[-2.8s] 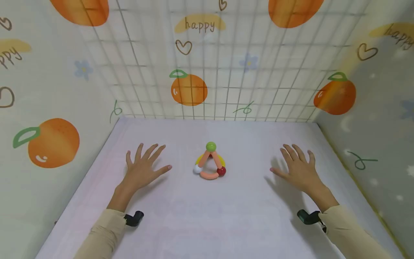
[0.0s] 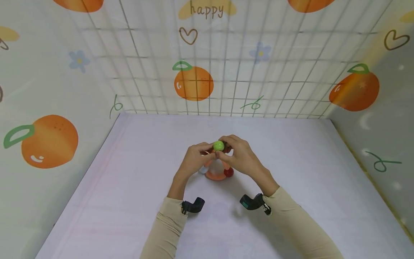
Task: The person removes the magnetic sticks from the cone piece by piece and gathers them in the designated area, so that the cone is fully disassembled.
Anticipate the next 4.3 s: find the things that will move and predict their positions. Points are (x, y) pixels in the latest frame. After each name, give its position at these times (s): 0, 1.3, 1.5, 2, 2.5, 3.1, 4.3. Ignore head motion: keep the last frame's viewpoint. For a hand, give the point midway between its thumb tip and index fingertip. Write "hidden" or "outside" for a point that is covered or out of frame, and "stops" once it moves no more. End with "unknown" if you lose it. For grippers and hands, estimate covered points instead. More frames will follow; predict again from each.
green magnetic ball: (219, 146) (255, 141) (258, 142) (258, 145) (256, 149) (254, 150) hidden
right hand: (216, 149) (254, 143) (258, 143) (258, 146) (254, 150) (254, 151) (220, 153)

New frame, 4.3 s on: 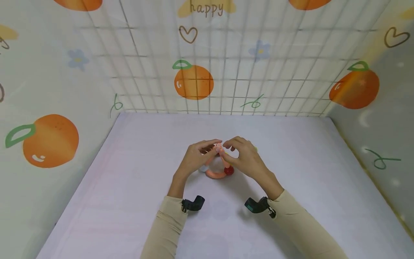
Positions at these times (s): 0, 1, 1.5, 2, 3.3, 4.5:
straight pink magnetic stick: (225, 160) (231, 160) (236, 161) (242, 162) (246, 172) hidden
left hand: (218, 146) (220, 146) (220, 146) (220, 146) (220, 146) (207, 149)
right hand: (221, 151) (230, 155) (238, 158) (246, 160) (256, 173) (227, 170)

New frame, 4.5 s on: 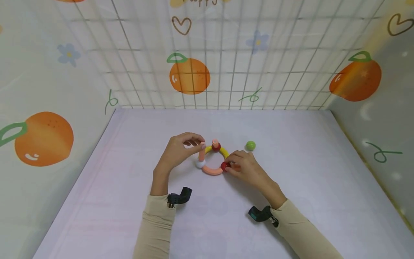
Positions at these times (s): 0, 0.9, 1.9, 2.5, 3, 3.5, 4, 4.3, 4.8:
straight pink magnetic stick: (202, 153) (186, 154) (184, 160) (181, 158) stops
straight pink magnetic stick: (215, 143) (215, 143) (215, 143) (215, 143) (215, 143) (217, 144) (219, 144) (238, 131) (260, 129)
left hand: (203, 145) (179, 148) (173, 158) (197, 145) (217, 147) stops
right hand: (224, 166) (223, 166) (224, 166) (222, 149) (213, 144) (214, 146) (221, 143) (241, 129) (265, 127)

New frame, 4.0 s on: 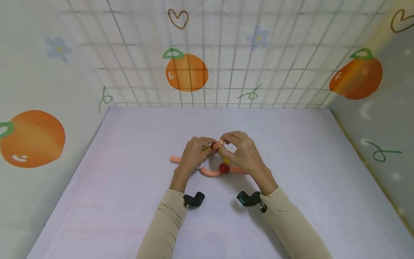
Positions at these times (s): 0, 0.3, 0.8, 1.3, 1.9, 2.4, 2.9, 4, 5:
straight pink magnetic stick: (219, 145) (238, 131) (262, 129) (255, 145) (258, 149) (258, 151) (254, 152) stops
left hand: (215, 146) (214, 146) (214, 146) (214, 146) (214, 146) (214, 146) (214, 145) (225, 167) (223, 168)
right hand: (220, 143) (241, 129) (265, 127) (257, 141) (262, 147) (262, 150) (264, 150) (247, 160) (246, 171)

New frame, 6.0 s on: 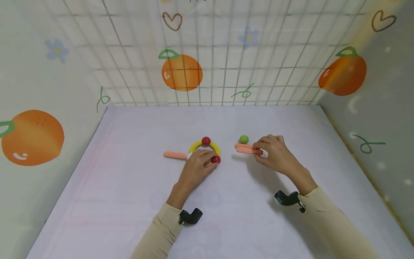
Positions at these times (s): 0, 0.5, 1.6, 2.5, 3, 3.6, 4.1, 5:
straight pink magnetic stick: (175, 155) (175, 155) (175, 155) (175, 155) (178, 159) (180, 162) (199, 173) (213, 165)
white magnetic ball: (190, 156) (190, 156) (190, 156) (190, 157) (191, 158) (189, 161) (200, 156) (201, 153)
ring of curved yellow and pink sticks with red balls: (204, 154) (204, 154) (204, 154) (204, 154) (204, 153) (201, 155) (192, 147) (188, 150)
left hand: (216, 160) (216, 160) (216, 160) (207, 153) (190, 154) (188, 157) (193, 159) (201, 153)
right hand: (254, 153) (250, 151) (251, 148) (240, 150) (234, 156) (236, 161) (236, 164) (221, 162)

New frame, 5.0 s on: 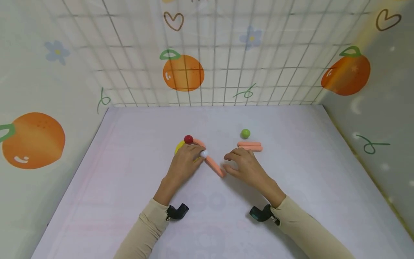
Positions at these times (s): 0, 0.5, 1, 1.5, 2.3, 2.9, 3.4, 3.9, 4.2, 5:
straight pink magnetic stick: (215, 167) (218, 162) (218, 167) (251, 150) (250, 150) (250, 152) (249, 152) (252, 152) stops
left hand: (203, 154) (204, 155) (202, 152) (203, 153) (202, 153) (202, 153) (203, 153) (202, 158) (197, 164) (197, 164)
right hand: (223, 164) (221, 165) (227, 169) (256, 153) (257, 152) (254, 153) (254, 153) (233, 157) (217, 156) (205, 156)

